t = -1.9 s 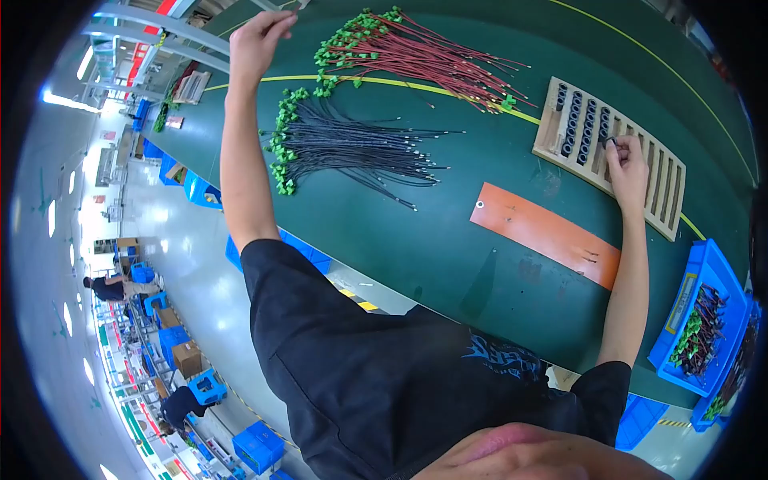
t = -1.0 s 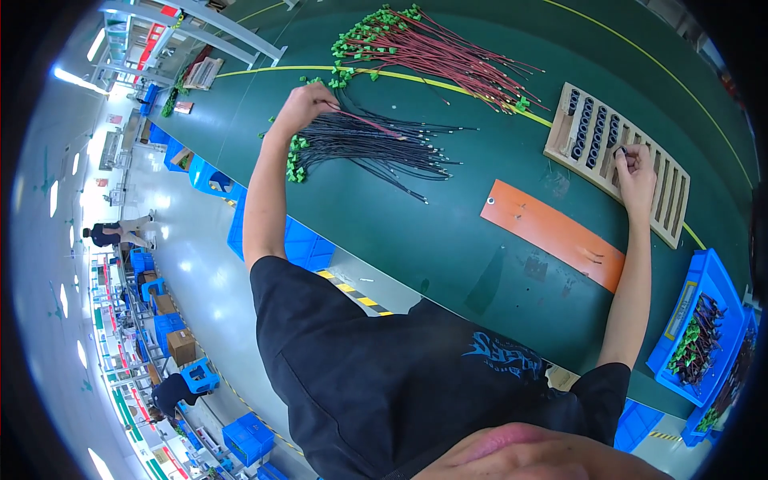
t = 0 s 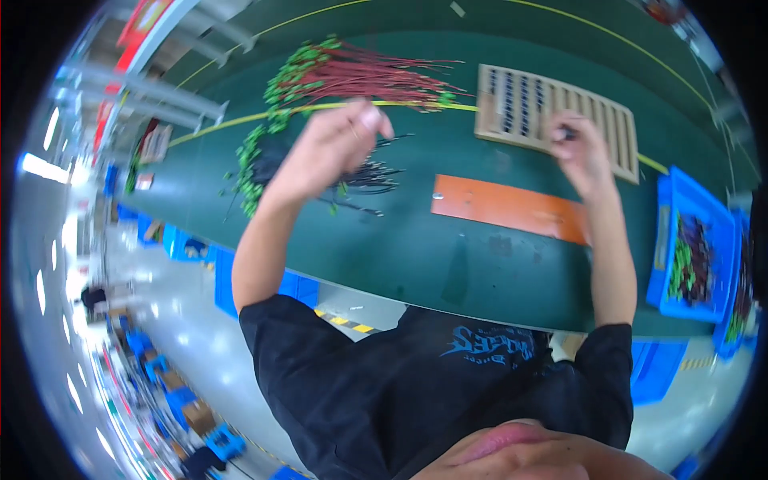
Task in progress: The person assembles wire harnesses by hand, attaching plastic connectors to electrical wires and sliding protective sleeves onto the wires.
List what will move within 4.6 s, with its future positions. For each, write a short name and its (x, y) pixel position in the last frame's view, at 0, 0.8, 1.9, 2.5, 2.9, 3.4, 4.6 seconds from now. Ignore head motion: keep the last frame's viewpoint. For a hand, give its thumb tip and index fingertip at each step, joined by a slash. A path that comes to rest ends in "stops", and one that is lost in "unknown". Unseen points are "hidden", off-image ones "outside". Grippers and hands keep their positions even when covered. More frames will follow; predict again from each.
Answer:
red wire with green connector: (285, 168) (499, 231) (490, 219) (493, 224) (494, 227) (497, 232) (492, 228)
black wire with green connector: (370, 145) (505, 231) (499, 220) (501, 224) stops
black cylindrical sleeve: (566, 132) hidden hidden (570, 226) hidden hidden (569, 217)
left hand: (377, 113)/(384, 135) (474, 243)/(466, 261) (518, 222)/(515, 226) (524, 223)/(525, 232) (523, 219)/(529, 224) (525, 228)/(528, 235) (524, 226)/(527, 225)
right hand: (565, 121)/(557, 111) (563, 209)/(541, 202) (547, 217)/(534, 214) (559, 216)/(549, 203) (562, 210)/(551, 200) (581, 207)/(572, 197) (586, 206)/(573, 183)

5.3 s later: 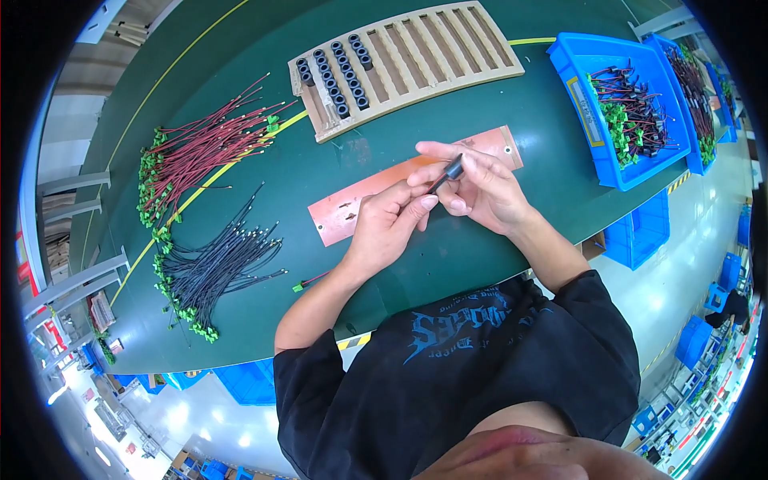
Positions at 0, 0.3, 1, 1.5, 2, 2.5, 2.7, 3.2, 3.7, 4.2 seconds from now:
red wire with green connector: (394, 222) (396, 224) (449, 174) (438, 179) (442, 185) (440, 170) stops
black wire with green connector: (402, 216) (403, 219) (454, 169) (437, 175) (434, 181) (433, 175) (434, 175) (432, 176) (431, 172) (434, 165)
black cylindrical sleeve: (454, 169) (439, 189) (486, 155) (478, 157) (482, 159) (459, 164) (459, 164) (453, 165) stops
left hand: (429, 198)/(433, 195) (433, 205)/(418, 175) (377, 247)/(380, 225) (338, 243)/(337, 222) (349, 249)/(345, 235) (334, 209)/(335, 197) (336, 209)/(335, 196) (336, 209)/(332, 194) (337, 247)/(330, 237) (340, 233)/(335, 218)
right hand: (463, 162)/(421, 144) (447, 181)/(412, 169) (504, 131)/(475, 155) (490, 134)/(468, 155) (499, 136)/(472, 148) (471, 148)/(446, 145) (470, 148)/(445, 145) (464, 149)/(441, 150) (462, 146)/(439, 144) (459, 149)/(438, 140)

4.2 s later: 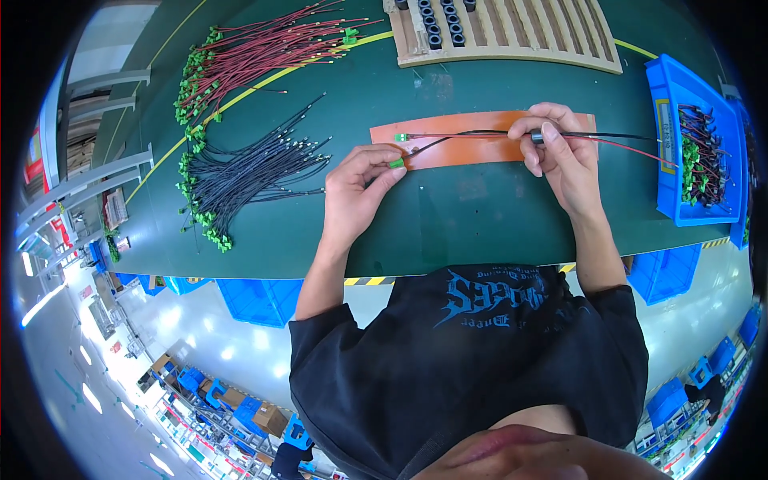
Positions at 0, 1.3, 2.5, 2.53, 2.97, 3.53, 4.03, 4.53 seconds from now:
red wire with green connector: (523, 136) (527, 142) (528, 129) (528, 130) (531, 126) stops
black wire with green connector: (518, 132) (524, 144) (527, 131) (527, 131) (529, 127) (532, 127) stops
black cylindrical sleeve: (538, 137) (542, 144) (543, 122) (543, 122) (550, 120) stops
left hand: (396, 171)/(396, 154) (406, 159)/(400, 128) (507, 138)/(512, 139) (507, 138)/(512, 138) (508, 128)/(512, 137) (527, 127)/(530, 129) stops
right hand: (550, 126)/(531, 109) (552, 128)/(535, 106) (564, 116)/(544, 103) (564, 116)/(545, 104) (573, 118)/(550, 98) (567, 119)/(545, 97) (575, 118)/(559, 102) (574, 114)/(565, 117)

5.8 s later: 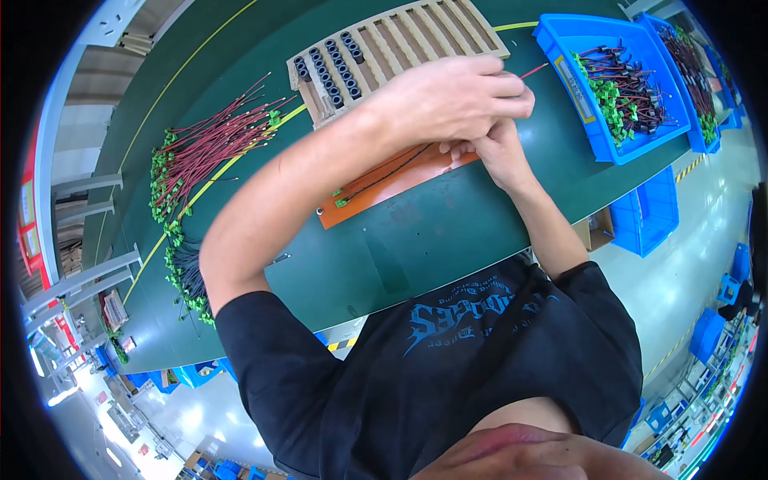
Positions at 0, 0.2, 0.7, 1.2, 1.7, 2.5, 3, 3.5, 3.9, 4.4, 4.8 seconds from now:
red wire with green connector: (449, 136) (443, 141) (400, 139) (392, 129) (397, 118) (401, 116) (401, 118) (403, 119) (404, 116) (396, 113) (401, 147)
black wire with green connector: (442, 142) (444, 144) (401, 142) (392, 134) (397, 123) (401, 121) (401, 124) (403, 124) (402, 119) (393, 118) (404, 150)
left hand: (473, 113)/(482, 107) (453, 103)/(449, 99) (339, 82)/(339, 79) (367, 128)/(369, 123) (379, 129)/(364, 127) (388, 131)/(374, 136) (383, 131)/(369, 139) (400, 140)/(386, 146) (403, 146)/(393, 143) (406, 143)/(395, 142) (422, 148)/(408, 143)
right hand: (460, 120)/(454, 111) (458, 122)/(452, 114) (405, 118)/(401, 129) (398, 120)/(392, 127) (397, 107)/(396, 113) (400, 104)/(397, 115) (402, 107)/(397, 117) (404, 110)/(399, 119) (406, 116)/(402, 111) (413, 117)/(401, 116) (448, 109)/(437, 104)

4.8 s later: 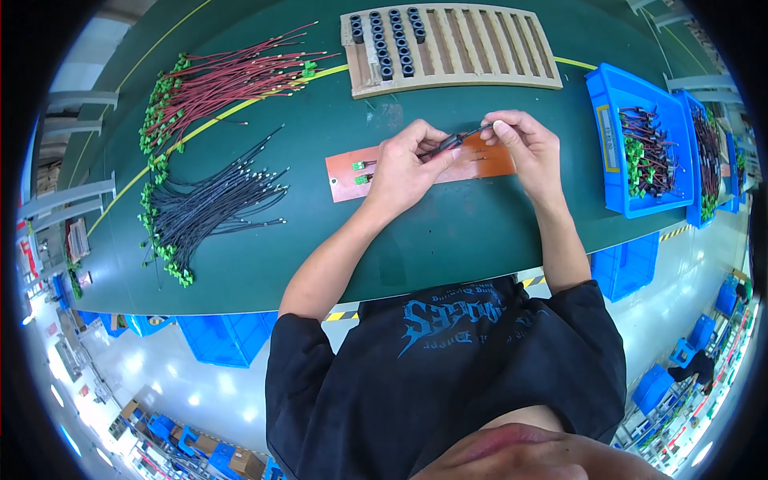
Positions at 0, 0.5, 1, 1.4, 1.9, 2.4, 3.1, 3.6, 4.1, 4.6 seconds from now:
red wire with green connector: (437, 146) (449, 153) (458, 168) (452, 172) (452, 174) (453, 177) (447, 163) (452, 161) stops
black wire with green connector: (438, 150) (449, 163) (457, 181) (449, 182) (449, 183) (448, 187) (443, 168) (451, 166) stops
black cylindrical sleeve: (450, 143) (453, 149) hidden hidden hidden hidden (455, 163) stops
left hand: (457, 154)/(444, 143) (464, 156)/(456, 144) (472, 148)/(472, 149) (468, 147)/(472, 146) (468, 148)/(472, 148) (471, 147)/(472, 151) (453, 180)/(455, 151) (442, 166)/(449, 154) (439, 167)/(447, 156) (452, 182)/(462, 164)
right hand: (495, 125)/(486, 117) (483, 137)/(473, 128) (503, 130)/(482, 130) (485, 140)/(475, 136) (485, 140)/(474, 144) (481, 144)/(479, 150) (483, 153)/(492, 158) stops

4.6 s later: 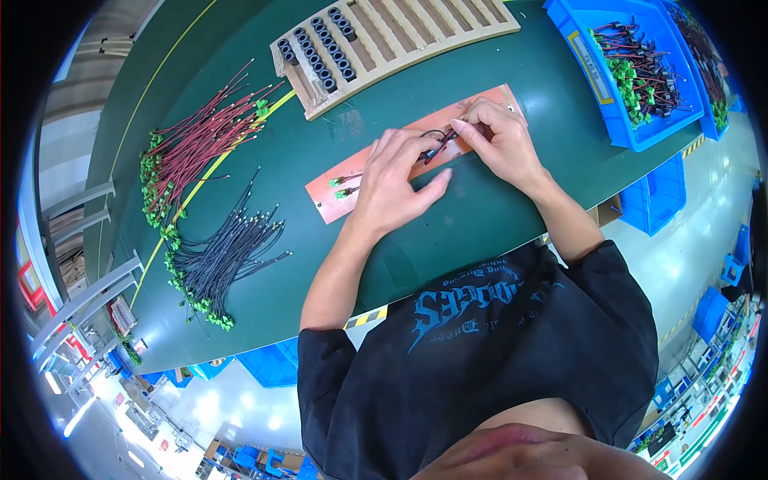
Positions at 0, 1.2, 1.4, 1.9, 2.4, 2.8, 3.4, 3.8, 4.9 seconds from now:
left hand: (434, 165)/(436, 144) (439, 145)/(420, 128) (443, 143)/(424, 127) (425, 143)/(430, 114) (434, 142)/(440, 130) (430, 143)/(436, 129) (423, 147)/(425, 139) (418, 148)/(424, 138) (439, 149)/(419, 124)
right hand: (456, 123)/(470, 129) (472, 113)/(487, 120) stops

